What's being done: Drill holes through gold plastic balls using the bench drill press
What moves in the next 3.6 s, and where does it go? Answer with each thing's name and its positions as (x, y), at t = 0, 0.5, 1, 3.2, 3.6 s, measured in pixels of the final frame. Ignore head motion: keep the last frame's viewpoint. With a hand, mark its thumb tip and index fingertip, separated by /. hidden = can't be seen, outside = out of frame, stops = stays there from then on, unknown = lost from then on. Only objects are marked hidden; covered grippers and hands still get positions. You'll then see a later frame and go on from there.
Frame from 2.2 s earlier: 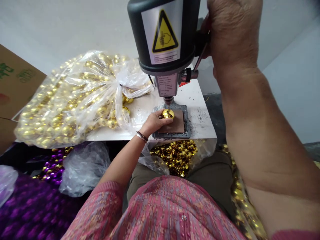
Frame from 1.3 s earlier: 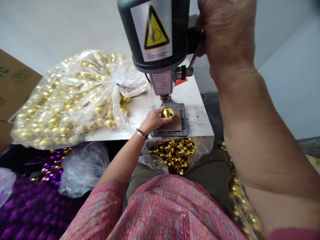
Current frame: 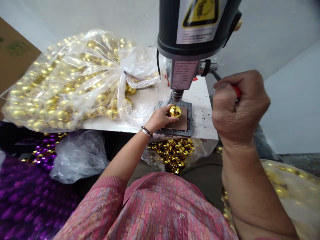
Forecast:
drill press feed lever with red knob: (223, 83) (215, 92) (232, 51) (225, 58) (226, 59)
gold plastic ball: (175, 112) (175, 112) (171, 117) hidden hidden
left hand: (177, 120)/(176, 109) (177, 120)/(176, 111) (173, 125)/(173, 112) (133, 100)/(136, 99) (144, 104)/(143, 94)
right hand: (222, 85)/(212, 92) (210, 100)/(203, 98) (250, 5)/(238, 30) (249, 14)/(237, 42) (249, 18)/(241, 44)

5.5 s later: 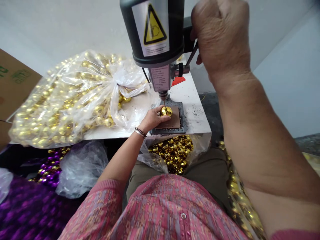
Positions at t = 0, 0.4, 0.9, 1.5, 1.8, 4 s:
drill press feed lever with red knob: (194, 52) (200, 60) (195, 77) (194, 83) (191, 89) (193, 69)
right hand: outside/(198, 25) (190, 49)/(203, 56) (188, 76)/(195, 83) (189, 86)/(187, 89) (188, 95)/(187, 96) (200, 54)/(201, 65)

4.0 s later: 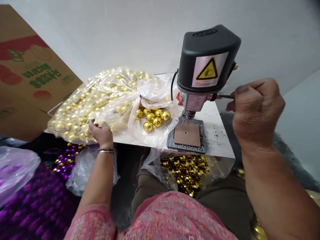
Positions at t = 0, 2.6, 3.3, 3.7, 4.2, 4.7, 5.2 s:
drill press feed lever with red knob: (230, 97) (232, 81) (232, 106) (230, 110) (233, 92) stops
gold plastic ball: (148, 126) (188, 128) (188, 128) (187, 128) (187, 128) (189, 168) hidden
right hand: (241, 86)/(239, 94) (241, 38)/(251, 54) (230, 107)/(229, 112) (227, 114)/(223, 114) (251, 76)/(242, 90) (254, 61)/(250, 79) (246, 70)/(244, 84)

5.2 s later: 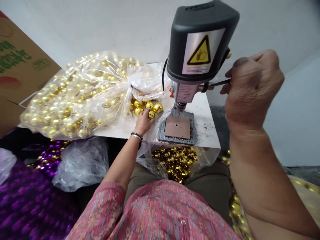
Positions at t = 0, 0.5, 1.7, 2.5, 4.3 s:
drill press feed lever with red knob: (222, 83) (221, 83) (223, 86) (221, 97) (220, 85)
gold plastic ball: (150, 115) (159, 123) (177, 121) (178, 121) hidden
left hand: (153, 119)/(151, 110) (158, 117)/(161, 117) (180, 126)/(179, 118) (181, 127)/(180, 119) unknown
right hand: (237, 59)/(234, 75) (236, 61)/(236, 75) (227, 69)/(234, 83) (217, 98)/(216, 101) (233, 65)/(229, 79)

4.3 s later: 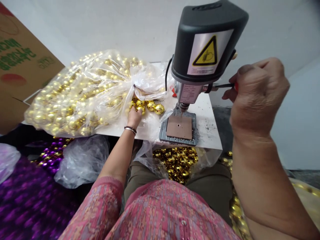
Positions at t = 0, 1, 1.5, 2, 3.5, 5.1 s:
drill press feed lever with red knob: (225, 85) (229, 73) hidden hidden (224, 90) hidden
gold plastic ball: hidden (174, 121) (177, 120) (182, 121) (180, 121) hidden
gold plastic ball: (159, 109) (159, 109) (159, 109) (159, 109) (159, 109) (169, 122)
right hand: (240, 65)/(235, 79) (246, 35)/(242, 59) unknown

